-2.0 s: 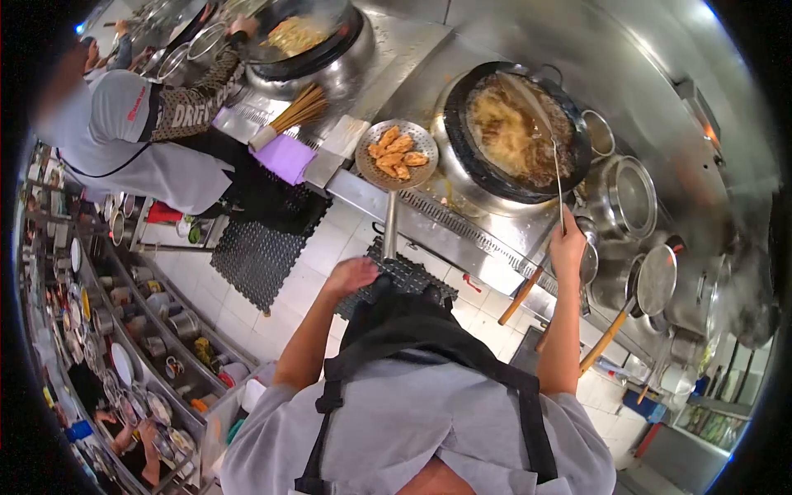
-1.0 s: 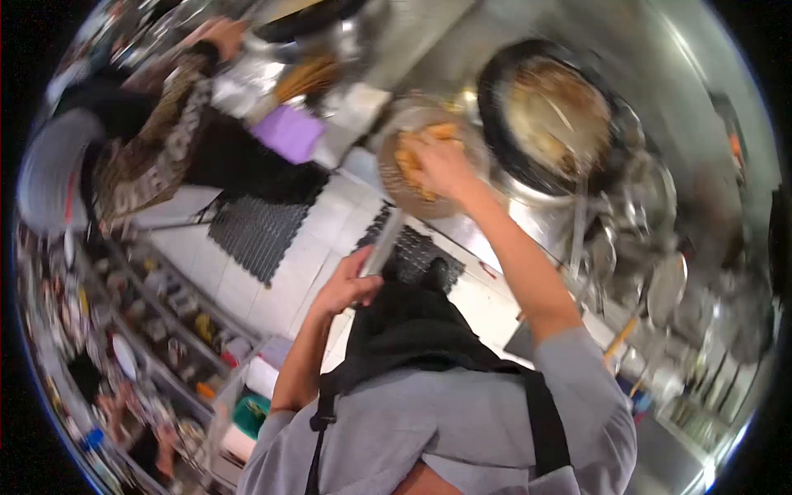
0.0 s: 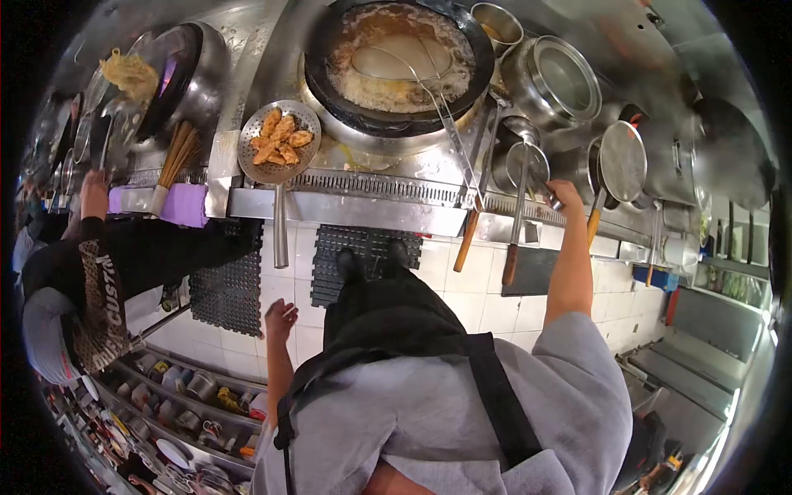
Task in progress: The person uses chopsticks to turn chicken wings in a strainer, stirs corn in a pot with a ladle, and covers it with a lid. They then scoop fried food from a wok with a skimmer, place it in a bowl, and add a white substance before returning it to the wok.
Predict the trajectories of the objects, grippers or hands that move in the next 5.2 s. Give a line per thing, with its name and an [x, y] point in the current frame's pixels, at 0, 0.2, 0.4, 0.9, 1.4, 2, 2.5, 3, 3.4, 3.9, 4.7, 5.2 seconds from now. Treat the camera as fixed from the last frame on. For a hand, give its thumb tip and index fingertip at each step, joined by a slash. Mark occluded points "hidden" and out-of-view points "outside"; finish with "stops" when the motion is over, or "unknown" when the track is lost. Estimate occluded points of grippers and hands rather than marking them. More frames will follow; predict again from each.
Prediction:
fried chicken wings: [280, 137] [280, 137] [280, 137] [280, 137] [280, 137] [277, 147] [270, 144] [274, 146] [267, 151] [274, 147] [287, 144] [286, 143]
wooden chopstick: hidden hidden hidden [562, 155] [264, 138] [262, 137] [262, 147] [257, 135] [255, 144] [247, 146] [256, 127] [265, 116]
left hand: [278, 300]/[282, 300] [294, 310]/[297, 307] [265, 294]/[265, 291] [263, 161]/[261, 153] [258, 179]/[255, 174] [271, 177]/[261, 170] [265, 178]/[258, 173] [249, 180]/[248, 174] [240, 184]/[238, 174] [249, 178]/[247, 172] [252, 166]/[251, 155] [265, 161]/[263, 141]
right hand: [546, 188]/[546, 188] [542, 206]/[539, 202] [545, 202]/[543, 203] [594, 167]/[596, 165] [266, 133]/[268, 131] [260, 139]/[261, 139] [258, 151]/[260, 152] [258, 127]/[259, 128] [256, 137]/[258, 138] [248, 140]/[250, 140] [256, 122]/[256, 124] [263, 120]/[264, 121]

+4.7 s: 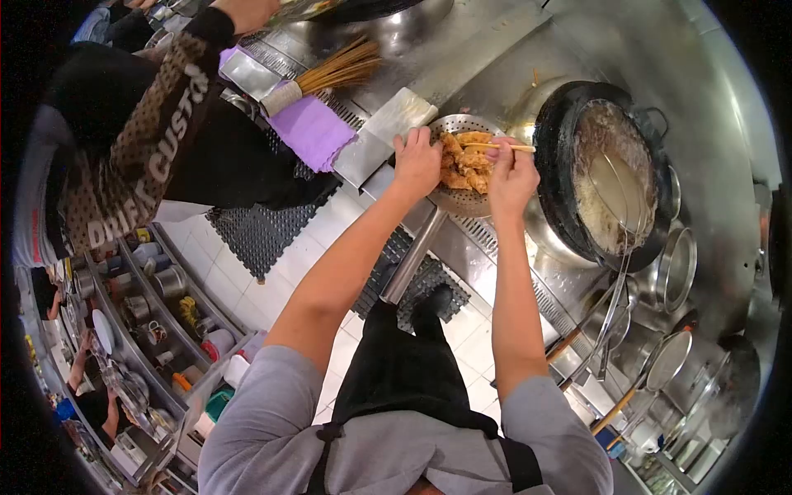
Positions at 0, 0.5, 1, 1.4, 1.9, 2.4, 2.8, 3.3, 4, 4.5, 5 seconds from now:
perforated steel strainer: [465, 166] [465, 166] [465, 166] [465, 166] [465, 166] [465, 166] [465, 166] [465, 166] [465, 166] [470, 165] [569, 138]
wire-handled mesh skimmer: [618, 198] [618, 198] [618, 198] [618, 198] [618, 198] [618, 198] [618, 198] [618, 198] [618, 198] [611, 214] [621, 235]
fried chicken wings: [465, 162] [467, 162] [472, 167] [458, 164] [456, 165] [461, 163] [461, 154] [470, 165] [470, 165] [466, 166] [569, 135]
wooden chopstick: [497, 146] [496, 134] [514, 131] [482, 144] [491, 142] [489, 138] [542, 245] [679, 387] hidden hidden hidden
left hand: [431, 162]/[436, 149] [449, 170]/[462, 147] [449, 143]/[455, 135] [447, 144]/[459, 131] [448, 147]/[463, 124] [449, 150]/[459, 120] [496, 198]/[499, 191] [504, 313]/[500, 305] [312, 378]/[312, 382] [424, 272]/[427, 268] [507, 309]/[506, 284]
right hand: [504, 143]/[497, 141] [491, 136]/[488, 136] [516, 130]/[507, 131] [484, 139]/[480, 139] [489, 145]/[483, 144] [495, 138]/[490, 136] [583, 255]/[570, 243] [676, 402]/[675, 392] [545, 349]/[552, 335] [603, 326]/[621, 301] [605, 348]/[621, 326]

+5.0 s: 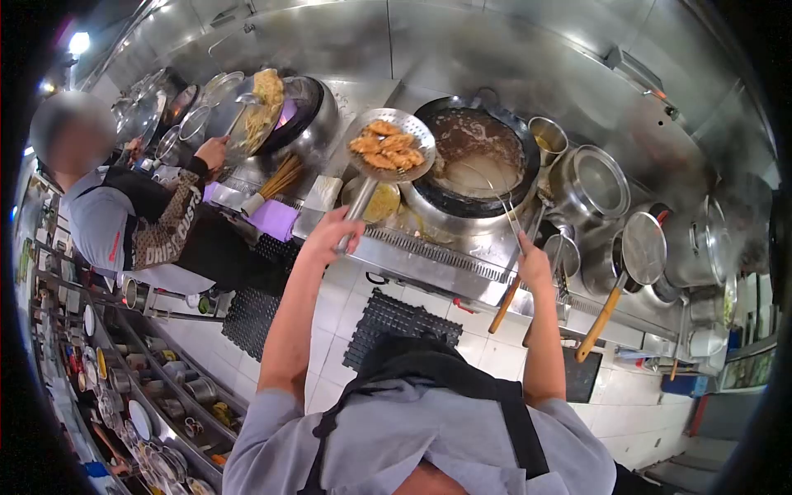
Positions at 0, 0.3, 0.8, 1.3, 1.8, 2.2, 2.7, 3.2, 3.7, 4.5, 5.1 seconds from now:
perforated steel strainer: [390, 147] [434, 127] [448, 116] [389, 110] [367, 198] stops
fried chicken wings: [386, 146] [430, 125] [450, 131] [467, 138] stops
left hand: [362, 228]/[360, 219] [420, 188]/[417, 183] [436, 178]/[428, 166] [385, 191]/[380, 179] [334, 257]/[345, 260] [429, 379]/[423, 379] [604, 387]/[606, 373] [627, 363]/[621, 364] [643, 370]/[644, 368] [472, 489]/[472, 492] outside
right hand: [523, 257]/[523, 232] [513, 262]/[516, 237] [513, 260]/[516, 236] [511, 259]/[517, 234] [485, 394]/[490, 383] [479, 492]/[478, 493] [529, 482]/[527, 480] [579, 464]/[576, 463] [642, 364]/[637, 360] [594, 408]/[592, 401] [533, 405]/[531, 403]

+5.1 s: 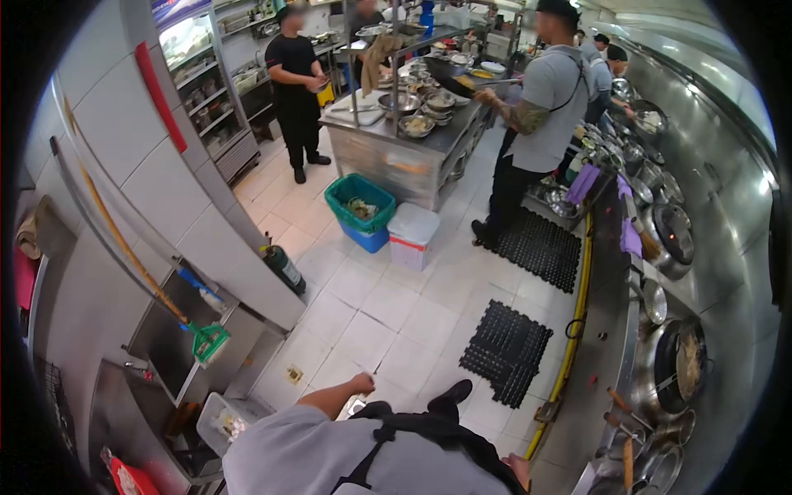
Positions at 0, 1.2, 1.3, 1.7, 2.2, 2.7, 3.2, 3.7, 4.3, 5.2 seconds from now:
fried chicken wings: [691, 360] [691, 360] [691, 360] [691, 360] [691, 360] [691, 360] [691, 360] [691, 342] [688, 349] [688, 349]
wooden-handled metal spatula: [631, 412] [631, 412] [631, 412] [631, 412] [631, 412] [651, 417] [688, 380] [692, 343] [691, 346] [652, 410]
left hand: [373, 389]/[370, 392] [522, 281]/[519, 283] [536, 271]/[535, 273] [566, 289]/[567, 292] [589, 370]/[594, 377] [588, 379]/[595, 384] [546, 274]/[544, 272] [567, 286]/[564, 288] [546, 291]/[543, 292] [550, 286]/[548, 287]
right hand: [511, 456]/[506, 456] [528, 408]/[525, 410] [546, 397]/[541, 398] [633, 384]/[631, 385] [626, 386]/[629, 390] [639, 399]/[637, 404] [686, 374]/[683, 375] [696, 344]/[695, 337] [681, 349]/[683, 354] [637, 403]/[639, 415]

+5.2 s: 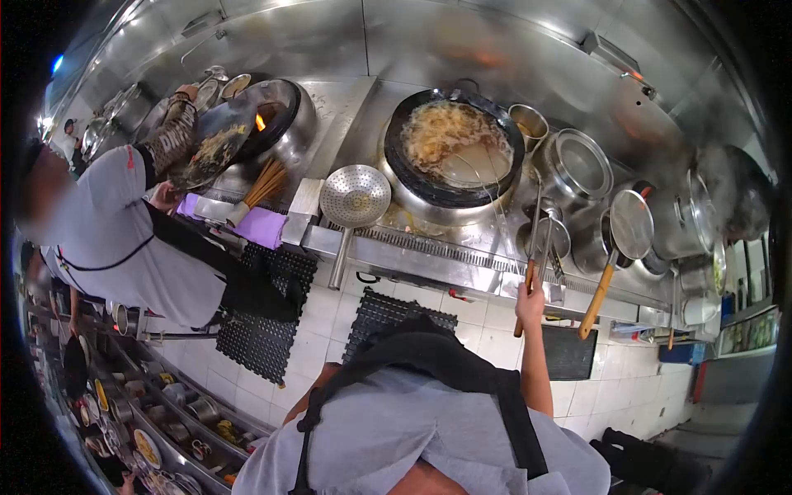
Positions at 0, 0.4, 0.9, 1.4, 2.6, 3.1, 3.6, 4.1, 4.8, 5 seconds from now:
perforated steel strainer: [355, 197] [355, 197] [355, 197] [355, 197] [355, 197] [360, 182] [370, 158] [373, 161] [365, 188] [366, 187]
fried chicken wings: [442, 131] [442, 131] [442, 131] [442, 131] [442, 131] [423, 136] [416, 139] [392, 135] [365, 185] [365, 184]
wooden-handled metal spatula: [533, 247] [518, 255] stops
wooden-handled mesh strainer: [630, 229] [630, 229] [630, 229] [631, 228] [481, 106] [447, 121] [440, 122] [414, 113] [442, 127] [442, 118]
left hand: [343, 369]/[344, 369] [343, 338]/[345, 334] [343, 370]/[339, 368] [362, 342]/[362, 343] [327, 263]/[338, 264] [347, 255]/[348, 244] [364, 229]/[361, 222] [365, 236]/[365, 224] [349, 265]/[350, 250] [350, 264]/[350, 247]
right hand: [524, 282]/[535, 269] [506, 287]/[507, 281] [616, 305]/[615, 305] [611, 290]/[605, 288] [492, 184]/[497, 165] [460, 219]/[467, 193] [449, 231]/[456, 206] [450, 246]/[460, 211] [472, 245]/[482, 213] [467, 239]/[480, 206]

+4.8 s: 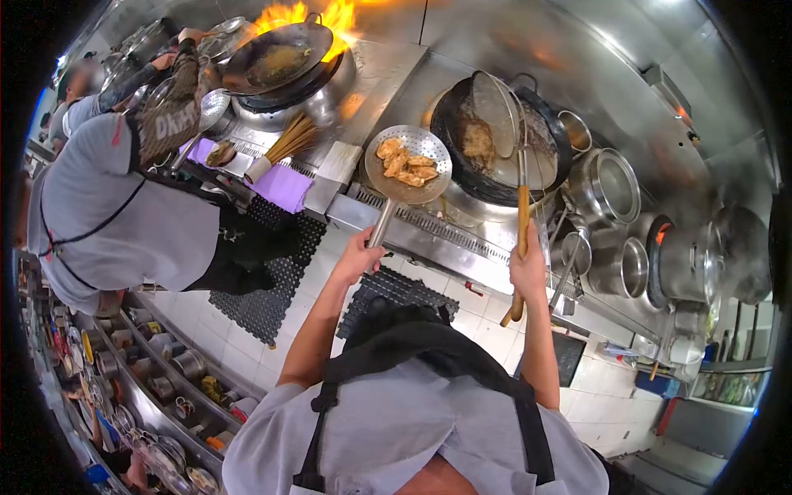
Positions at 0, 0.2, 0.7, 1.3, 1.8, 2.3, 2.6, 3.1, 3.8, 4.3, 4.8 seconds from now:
perforated steel strainer: [408, 166] [409, 165] [413, 163] [408, 167] [393, 173] [393, 173] [393, 173] [393, 173] [393, 173] [385, 181] [410, 164]
fried chicken wings: [406, 162] [407, 161] [411, 160] [404, 167] [389, 177] [389, 177] [389, 177] [389, 177] [389, 177] [381, 183] [336, 266]
wooden-handled mesh strainer: [497, 119] [499, 110] [497, 127] [555, 107] [616, 145] [647, 260] hidden hidden hidden [592, 311] hidden
steel mixing bowl: hidden hidden hidden hidden hidden hidden [179, 493] [179, 487] [148, 479] [259, 346] [300, 301]
left hand: [384, 250]/[386, 233] [385, 249]/[385, 229] [391, 247]/[391, 230] [384, 252]/[386, 239] [334, 257]/[337, 255] [338, 396]/[339, 394] [288, 395]/[289, 393] [194, 485]/[193, 485] [172, 484]/[171, 480] [274, 353]/[271, 339] [313, 306]/[305, 291]
right hand: [516, 254]/[531, 223] [512, 247]/[531, 217] [490, 266]/[507, 237] [565, 253]/[584, 225] [621, 231]/[633, 210] [611, 325]/[605, 319] [519, 316]/[516, 314] [381, 361]/[386, 357] [376, 312]/[387, 304] [376, 272]/[377, 267] [428, 307]/[443, 279]

